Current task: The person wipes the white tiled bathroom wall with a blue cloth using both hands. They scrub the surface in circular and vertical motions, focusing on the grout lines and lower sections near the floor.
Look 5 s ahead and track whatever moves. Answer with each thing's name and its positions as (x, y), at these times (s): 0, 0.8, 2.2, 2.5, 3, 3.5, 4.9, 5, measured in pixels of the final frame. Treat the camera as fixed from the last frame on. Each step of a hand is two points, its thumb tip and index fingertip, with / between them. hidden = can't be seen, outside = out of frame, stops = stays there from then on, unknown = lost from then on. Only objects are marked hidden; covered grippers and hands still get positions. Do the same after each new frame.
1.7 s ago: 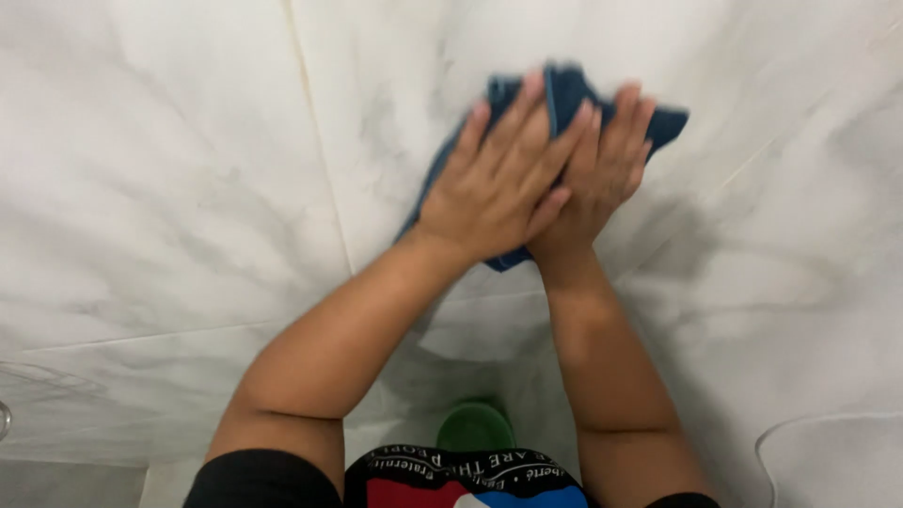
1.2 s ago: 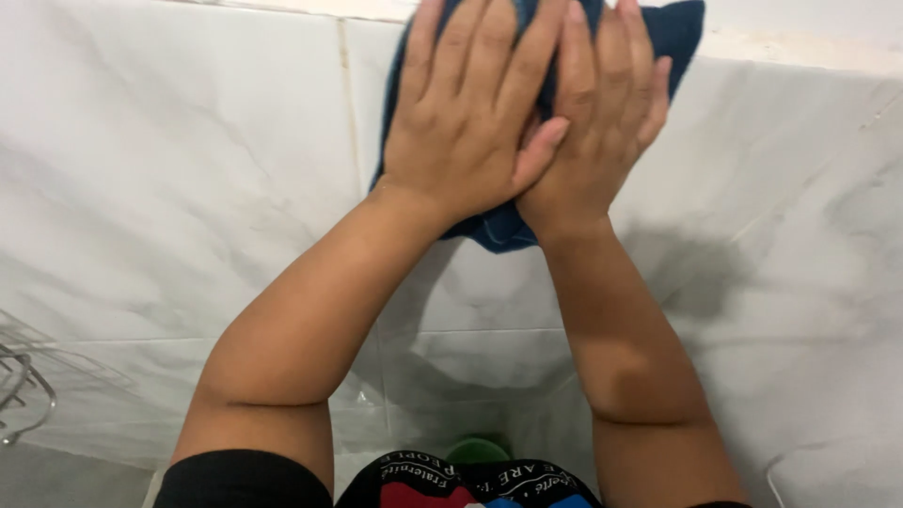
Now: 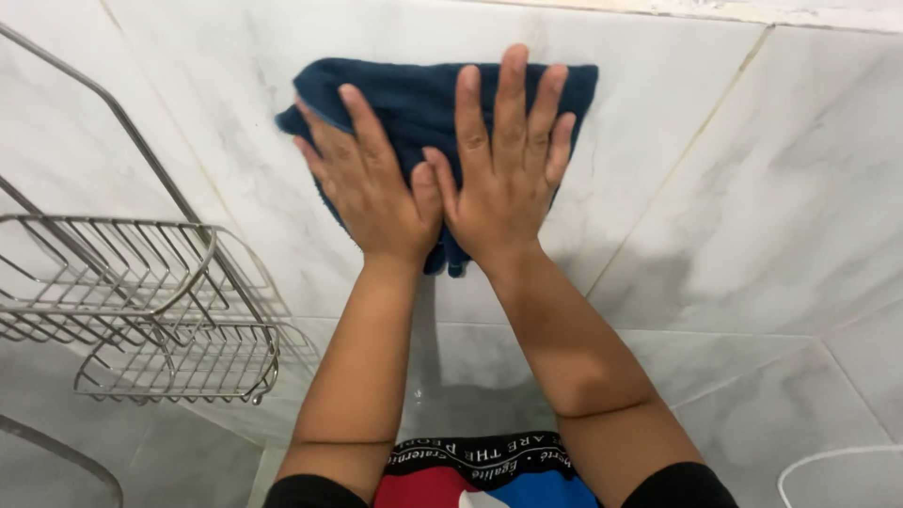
blue cloth: (435, 144) (582, 177) (496, 240) (531, 260) (560, 294) (487, 301) (531, 332) (551, 335)
left hand: (422, 155)/(350, 98) (587, 193)/(541, 126) (501, 271)/(483, 215) (532, 287)/(517, 239) (559, 321)/(550, 282) (484, 327)/(486, 292) (526, 361)/(513, 333) (548, 363)/(540, 334)
right hand: (427, 140)/(468, 77) (578, 185)/(611, 116) (493, 262)/(518, 202) (531, 281)/(551, 226) (556, 310)/(571, 270) (474, 302)/(507, 277) (529, 348)/(530, 320) (545, 352)/(557, 320)

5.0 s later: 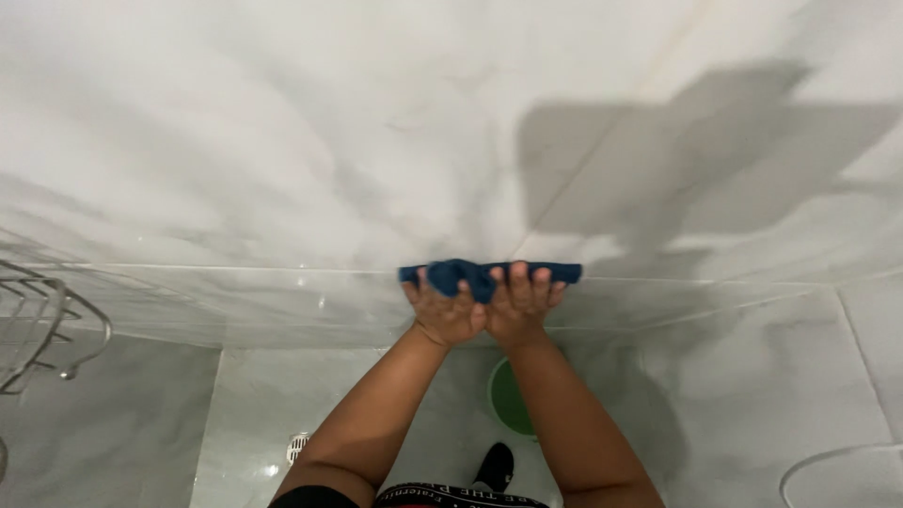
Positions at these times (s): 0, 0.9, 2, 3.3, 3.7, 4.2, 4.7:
blue cloth: (484, 279) (387, 289) (397, 305) (323, 308) (272, 280) (437, 257) (590, 260)
left hand: (482, 308)/(469, 279) (382, 316)/(392, 295) (409, 309)/(381, 306) (325, 326)/(323, 312) (295, 296)/(247, 278) (434, 277)/(426, 247) (582, 283)/(614, 258)
right hand: (474, 300)/(489, 265) (388, 295)/(403, 278) (409, 315)/(388, 296) (322, 315)/(311, 300) (267, 302)/(248, 278) (440, 282)/(449, 260) (599, 257)/(608, 242)

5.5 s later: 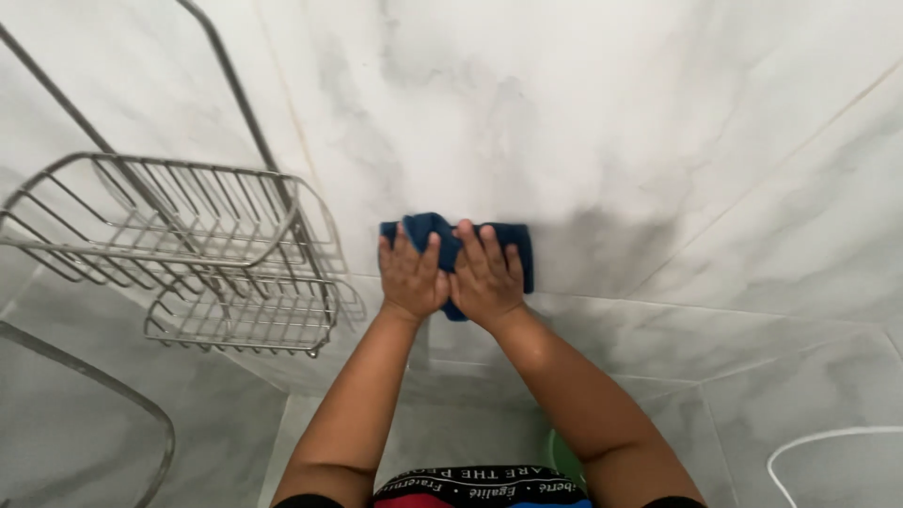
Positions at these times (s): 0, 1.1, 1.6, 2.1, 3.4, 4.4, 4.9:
blue cloth: (451, 257) (692, 267) (718, 268) (726, 270) (797, 124) outside outside
left hand: (444, 270)/(439, 234) (686, 270)/(711, 239) (716, 267)/(751, 234) (727, 277)/(760, 244) (767, 134)/(793, 67) outside outside
right hand: (447, 270)/(455, 236) (705, 294)/(744, 270) (751, 271)/(804, 258) (718, 287)/(769, 248) (778, 134)/(874, 41) outside outside

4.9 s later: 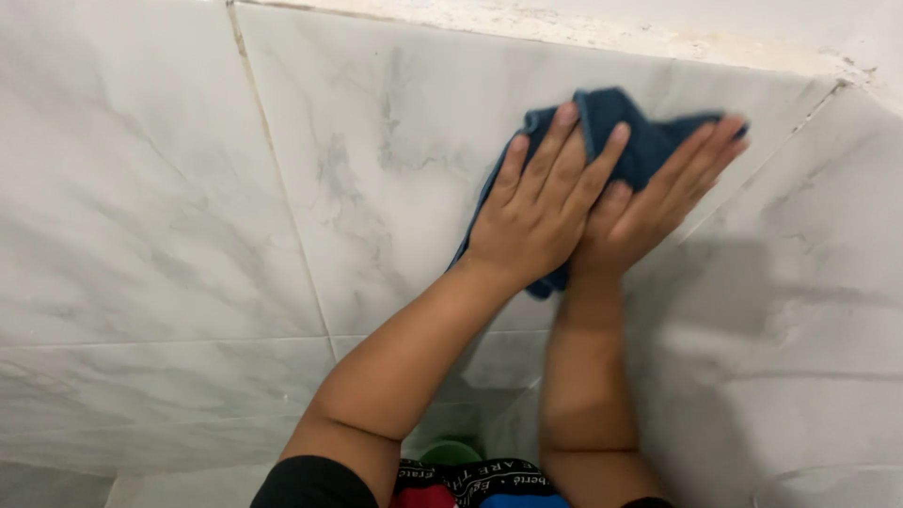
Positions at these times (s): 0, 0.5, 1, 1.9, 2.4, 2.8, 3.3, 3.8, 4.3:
blue cloth: (595, 172) (503, 209) (341, 209) (202, 227) (203, 233) (194, 238) (66, 248) (6, 249) outside
left hand: (617, 179)/(618, 127) (516, 216)/(500, 170) (330, 225)/(325, 171) (187, 236)/(184, 185) (202, 241)/(188, 193) (202, 246)/(176, 198) (75, 252)/(48, 207) (22, 249)/outside outside
right hand: (631, 185)/(706, 137) (523, 219)/(594, 171) (354, 205)/(404, 151) (240, 208)/(265, 169) (218, 239)/(250, 182) (199, 241)/(222, 180) (89, 238)/(95, 190) (28, 234)/(22, 182) outside

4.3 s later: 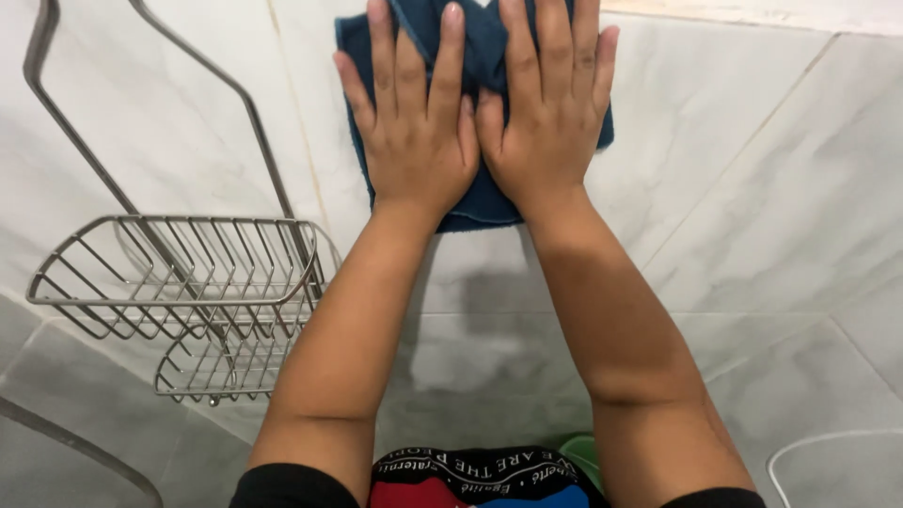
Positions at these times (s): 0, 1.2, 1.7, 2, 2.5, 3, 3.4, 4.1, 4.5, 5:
blue cloth: (477, 92) (485, 182) (481, 227) (490, 169) (481, 191) (470, 242) (465, 279) (595, 132) (581, 175) (545, 250)
left hand: (472, 85)/(455, 18) (481, 179)/(468, 133) (502, 249)/(469, 186) (530, 215)/(478, 110) (494, 213)/(464, 148) (485, 269)/(456, 211) (482, 309)/(458, 259) (604, 142)/(589, 71) (576, 192)/(558, 129) (557, 291)/(535, 223)
right hand: (486, 79)/(506, 2) (492, 175)/(519, 124) (467, 239)/(501, 181) (473, 203)/(521, 102) (469, 219)/(513, 140) (463, 269)/(487, 202) (469, 297)/(479, 252) (589, 125)/(635, 66) (576, 176)/(604, 118) (540, 279)/(561, 211)

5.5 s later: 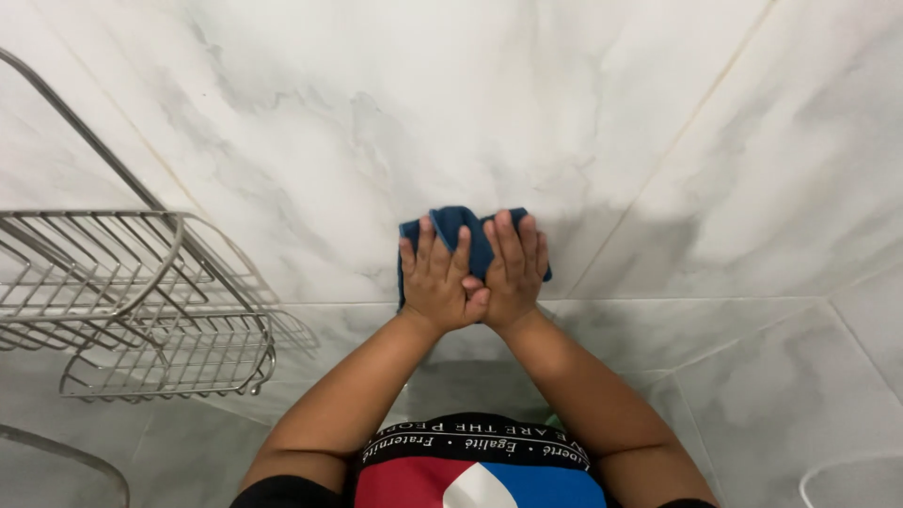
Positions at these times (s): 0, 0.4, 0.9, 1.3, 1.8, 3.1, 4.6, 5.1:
blue cloth: (473, 258) (566, 107) (564, 175) (531, 236) (520, 279) (512, 257) (460, 246) (439, 271)
left hand: (490, 292)/(469, 228) (603, 127)/(570, 20) (576, 205)/(561, 125) (544, 275)/(528, 209) (532, 316)/(520, 265) (529, 309)/(503, 240) (484, 290)/(455, 211) (464, 300)/(447, 234)
right hand: (459, 286)/(488, 221) (571, 123)/(622, 7) (565, 191)/(604, 104) (536, 269)/(550, 194) (525, 307)/(531, 254) (498, 282)/(528, 217) (465, 267)/(490, 205) (452, 296)/(465, 275)

